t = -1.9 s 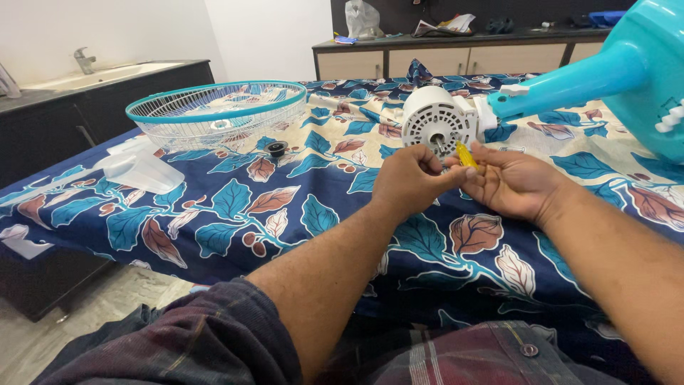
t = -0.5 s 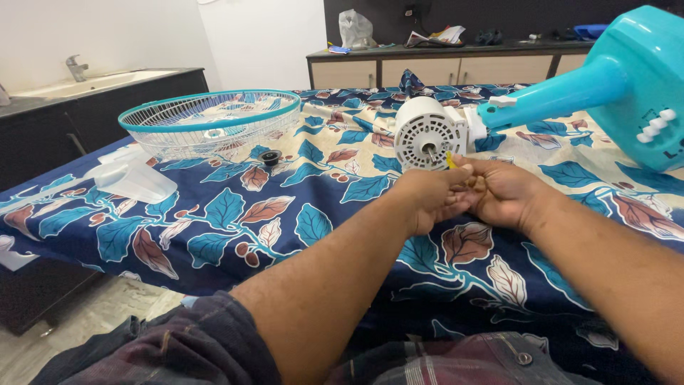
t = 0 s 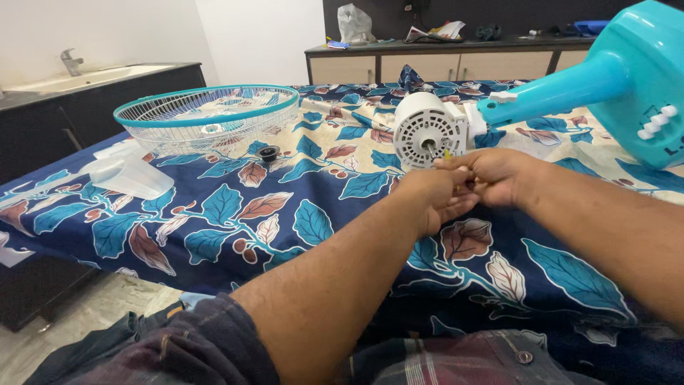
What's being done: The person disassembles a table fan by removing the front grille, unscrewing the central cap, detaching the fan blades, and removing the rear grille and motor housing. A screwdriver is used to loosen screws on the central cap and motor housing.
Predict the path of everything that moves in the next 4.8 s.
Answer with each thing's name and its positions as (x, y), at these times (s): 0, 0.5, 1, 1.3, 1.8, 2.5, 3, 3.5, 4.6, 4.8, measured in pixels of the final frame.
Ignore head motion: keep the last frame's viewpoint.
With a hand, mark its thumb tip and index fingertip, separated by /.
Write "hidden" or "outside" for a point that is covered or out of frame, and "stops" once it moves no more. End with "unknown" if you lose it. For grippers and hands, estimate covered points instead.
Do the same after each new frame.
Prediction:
yellow screwdriver: (448, 157) (445, 168) (453, 167) (449, 164) (451, 168) (459, 175) (448, 171) (448, 172) (458, 177) (451, 168)
left hand: (460, 168)/(471, 178) (442, 168)/(462, 175) (457, 169)/(453, 181) (450, 167)/(460, 169) (454, 164)/(466, 166) (463, 175)/(468, 181) (456, 172)/(462, 183) (456, 172)/(463, 185) (456, 164)/(464, 176) (459, 168)/(467, 172)
right hand: (444, 161)/(438, 171) (452, 160)/(443, 166) (458, 160)/(448, 163) (466, 151)/(445, 163) (455, 156)/(441, 166) (463, 160)/(444, 167) (446, 152)/(435, 165) (449, 152)/(435, 163) (456, 158)/(445, 173) (446, 147)/(435, 168)

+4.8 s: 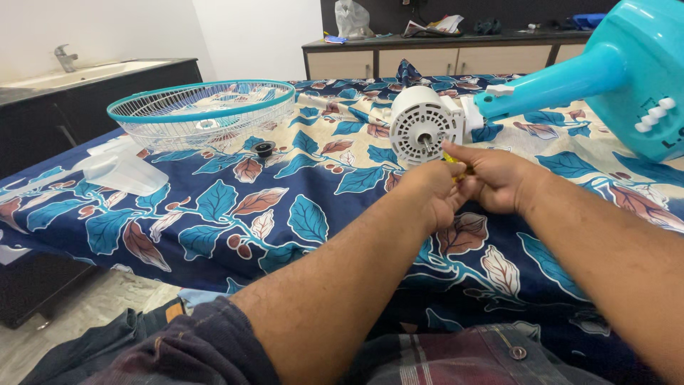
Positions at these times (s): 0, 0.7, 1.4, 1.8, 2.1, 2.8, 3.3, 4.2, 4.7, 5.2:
yellow screwdriver: (452, 163) (455, 162) (460, 172) (453, 166) (446, 154) (449, 163) (453, 166) (448, 160) (440, 163) (339, 145)
left hand: (461, 163)/(469, 166) (454, 158)/(471, 159) (460, 157)/(471, 165) (452, 161)/(469, 161) (457, 159)/(467, 162) (451, 161)/(464, 165) (452, 167)/(465, 168) (452, 162)/(466, 167) (422, 164)/(433, 173) (338, 151)/(329, 146)
right hand: (447, 141)/(435, 163) (453, 145)/(442, 159) (450, 151)/(438, 164) (454, 150)/(437, 162) (452, 147)/(440, 159) (450, 146)/(440, 158) (450, 148)/(441, 165) (452, 144)/(444, 163) (466, 137)/(455, 156) (445, 127)/(447, 133)

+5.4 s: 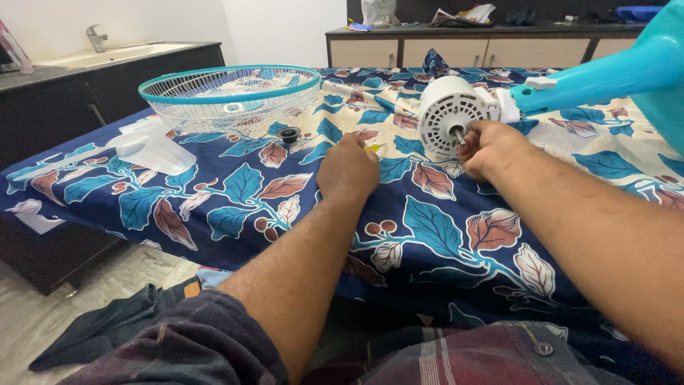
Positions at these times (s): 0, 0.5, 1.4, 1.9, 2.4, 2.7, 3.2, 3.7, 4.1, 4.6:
yellow screwdriver: (373, 149) (379, 155) (378, 154) (378, 155) (377, 153) (376, 156) (376, 160) stops
left hand: (369, 152)/(357, 144) (375, 162)/(362, 160) (379, 163)/(362, 156) (376, 163)/(365, 159) (387, 149)/(379, 142) (412, 157)/(417, 150) (379, 142)/(376, 141) (266, 157)/(261, 155) (270, 165)/(264, 158) (324, 153)/(313, 152)
right hand: (472, 123)/(475, 128) (468, 126)/(476, 132) (469, 128)/(475, 131) (473, 132)/(474, 134) (449, 142)/(451, 147) (426, 164)/(433, 165) (416, 178)/(422, 169) (408, 200)/(410, 195) stops

